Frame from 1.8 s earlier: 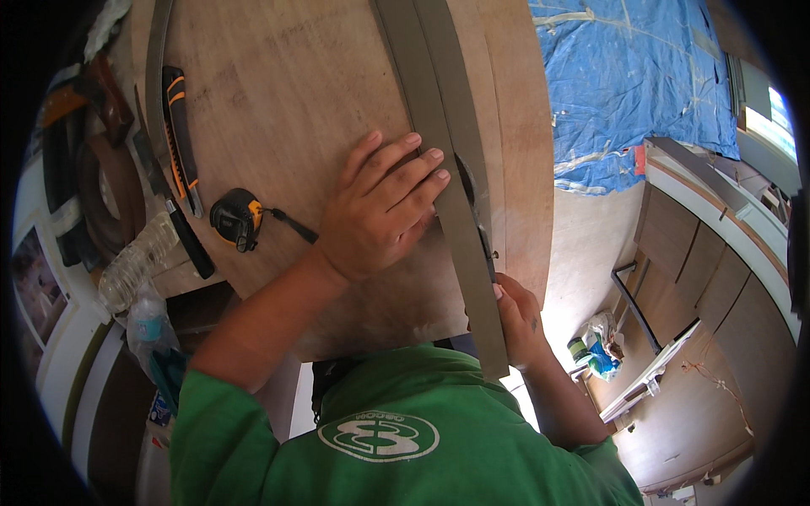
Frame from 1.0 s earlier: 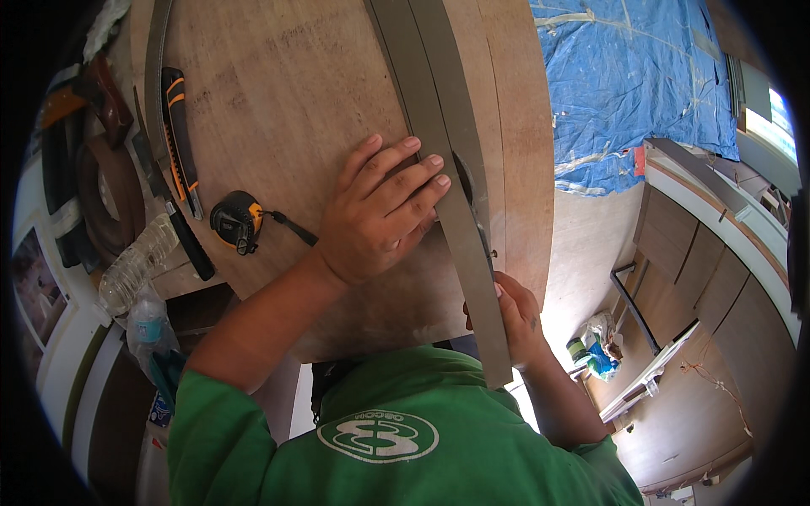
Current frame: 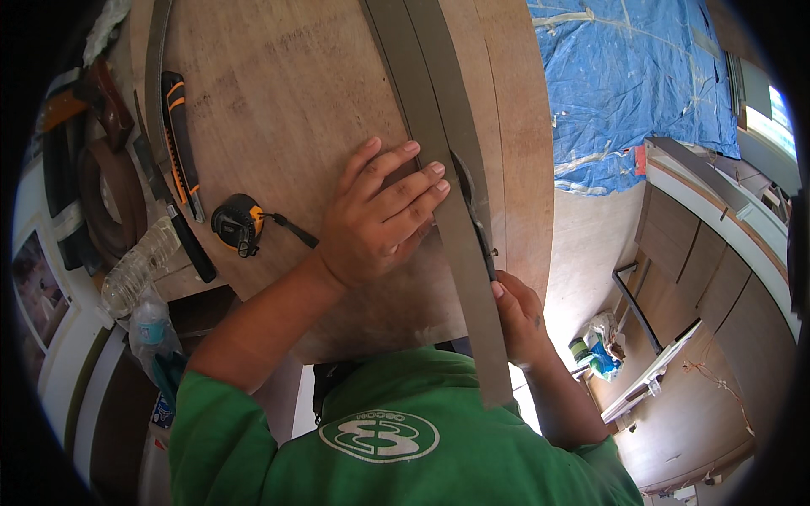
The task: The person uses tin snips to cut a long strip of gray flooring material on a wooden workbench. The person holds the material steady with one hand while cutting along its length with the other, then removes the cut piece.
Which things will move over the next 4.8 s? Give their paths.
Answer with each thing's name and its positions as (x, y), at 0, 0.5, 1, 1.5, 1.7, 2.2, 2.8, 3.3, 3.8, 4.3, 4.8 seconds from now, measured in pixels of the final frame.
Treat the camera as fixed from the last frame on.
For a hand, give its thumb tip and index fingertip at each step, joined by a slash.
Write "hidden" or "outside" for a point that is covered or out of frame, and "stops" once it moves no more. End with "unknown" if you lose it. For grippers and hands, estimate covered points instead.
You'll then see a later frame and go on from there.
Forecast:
tin snips with yellow handles: (482, 242) (482, 242) (481, 239) (481, 238) (482, 239) (482, 237) (489, 253) (486, 266) (485, 263) stops
long gray flooring strip: (449, 175) (448, 173) (447, 173) (447, 172) (448, 172) (448, 163) (456, 179) (458, 189) stops
left hand: (424, 213)/(440, 187) (425, 215)/(440, 188) (427, 218)/(441, 193) (428, 217)/(441, 193) (427, 216)/(442, 192) (422, 213)/(436, 181) (443, 174)/(438, 188) (442, 178)/(432, 191) (443, 181)/(432, 198) (442, 180)/(429, 202) (441, 182)/(428, 204)
right hand: (488, 284)/(477, 299) (487, 287)/(472, 293) (488, 278)/(468, 288) (488, 279)/(471, 292) (488, 278)/(471, 291) (489, 280)/(479, 290) (494, 299)/(482, 304) (494, 310)/(479, 322) (496, 307)/(478, 320) (493, 303)/(476, 316) (491, 301)/(473, 312)

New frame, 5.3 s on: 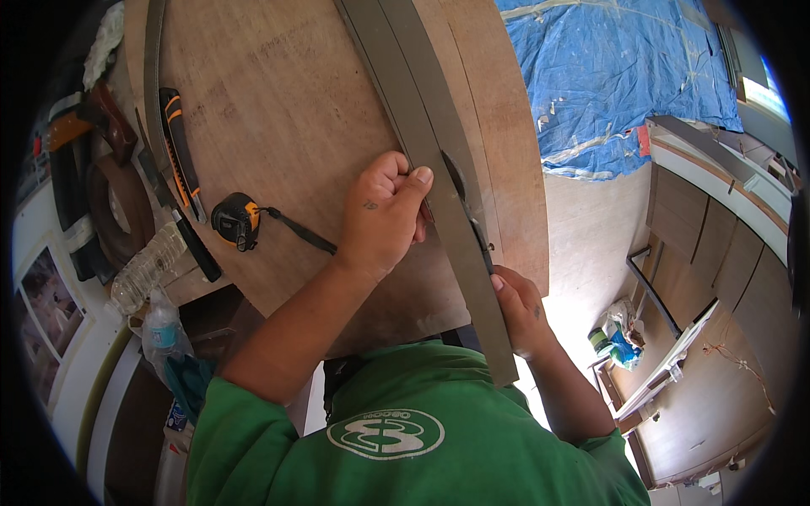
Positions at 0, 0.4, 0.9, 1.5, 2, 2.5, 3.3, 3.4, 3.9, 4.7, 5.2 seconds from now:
left hand: (427, 166)/(416, 187) (426, 167)/(413, 190) (407, 155)/(397, 155) (414, 146)/(415, 116) (418, 143)/(425, 106) stops
right hand: (487, 276)/(475, 293) (486, 272)/(475, 288) (493, 270)/(487, 281) (501, 269)/(485, 282) (503, 267)/(484, 284) (495, 272)/(483, 288) (494, 272)/(484, 285) (494, 273)/(484, 284) (495, 270)/(485, 285) (491, 267)/(483, 280) (490, 261)/(483, 281)

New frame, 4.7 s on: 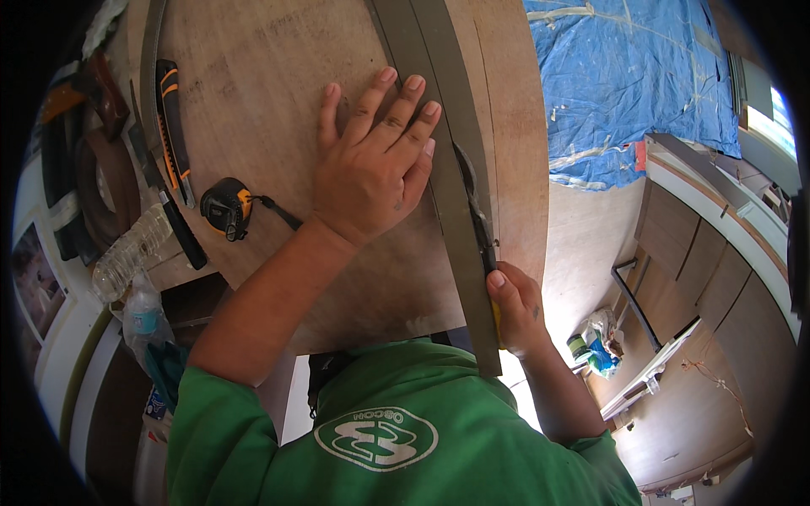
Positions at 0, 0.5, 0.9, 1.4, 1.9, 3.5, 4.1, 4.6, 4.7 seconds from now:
tin snips with yellow handles: (482, 231) (481, 227) (478, 224) (479, 220) (480, 216) (481, 207) (482, 198) stops
long gray flooring strip: (447, 158) (447, 157) (446, 155) (446, 153) (447, 151) (438, 139) (438, 131) stops
left hand: (425, 143)/(433, 108) (424, 145)/(435, 111) (424, 148)/(433, 114) (425, 149)/(432, 116) (427, 150)/(433, 118) (384, 35)/outside stops
right hand: (488, 273)/(476, 284) (488, 267)/(477, 286) (486, 266)/(468, 275) (485, 264)/(469, 279) (484, 260)/(470, 277) (491, 249)/(470, 266) (492, 239)/(471, 258) stops

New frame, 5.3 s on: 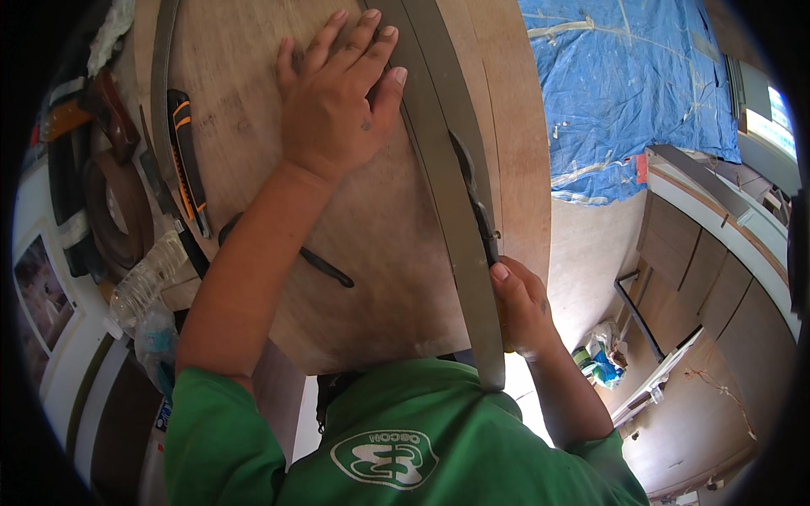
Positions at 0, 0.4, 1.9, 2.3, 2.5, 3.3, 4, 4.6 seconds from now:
tin snips with yellow handles: (483, 223) (485, 221) (485, 210) (483, 205) (482, 204) (481, 200) (481, 194) (479, 184)
right hand: (493, 266)/(483, 291) (493, 265)/(476, 282) (494, 252)/(477, 271) (492, 251)/(479, 272) (493, 248)/(477, 271) (492, 242)/(483, 266) (492, 236)/(481, 264) (492, 227)/(479, 258)

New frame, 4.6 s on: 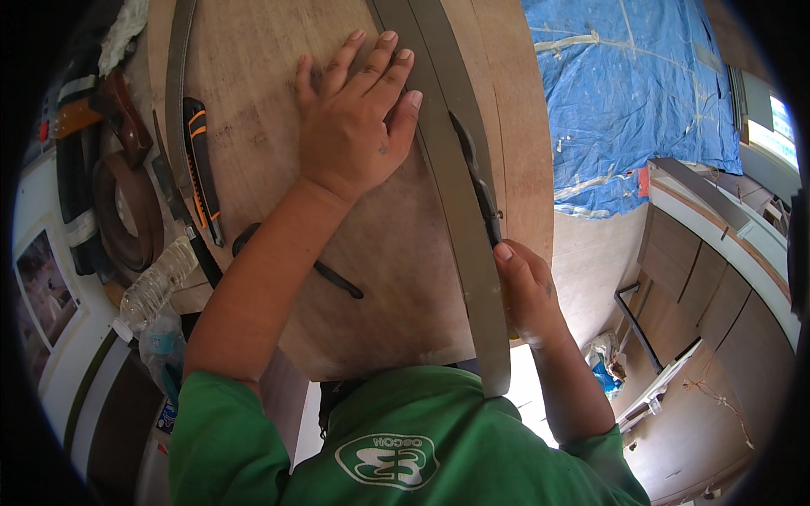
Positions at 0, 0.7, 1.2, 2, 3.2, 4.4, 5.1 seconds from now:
tin snips with yellow handles: (486, 202) (484, 196) (484, 190) (485, 180) (484, 168) (499, 229) (497, 226)
long gray flooring strip: (453, 172) (454, 172) (454, 172) (456, 171) (457, 169) (463, 189) (462, 188)
right hand: (497, 244)/(484, 273) (497, 237)/(480, 267) (497, 229)/(483, 264) (495, 222)/(483, 256) (497, 206)/(479, 242) (508, 274)/(496, 289) (507, 270)/(488, 284)

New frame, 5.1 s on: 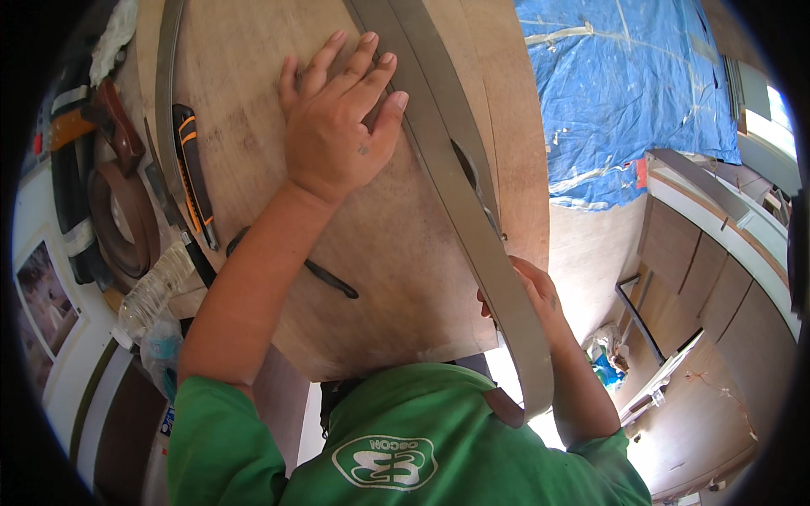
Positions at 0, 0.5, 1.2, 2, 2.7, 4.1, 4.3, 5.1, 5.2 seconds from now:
tin snips with yellow handles: (492, 221) (489, 220) (490, 216) (491, 210) (487, 201) (481, 179) (484, 179) (480, 166) (480, 165)
right hand: (503, 265)/(484, 280) (502, 259)/(487, 279) (501, 255)/(484, 277) (501, 250)/(486, 272) (500, 245)/(486, 268) (494, 223)/(479, 253) (494, 223)/(483, 252) (496, 208)/(479, 239) (497, 206)/(480, 236)

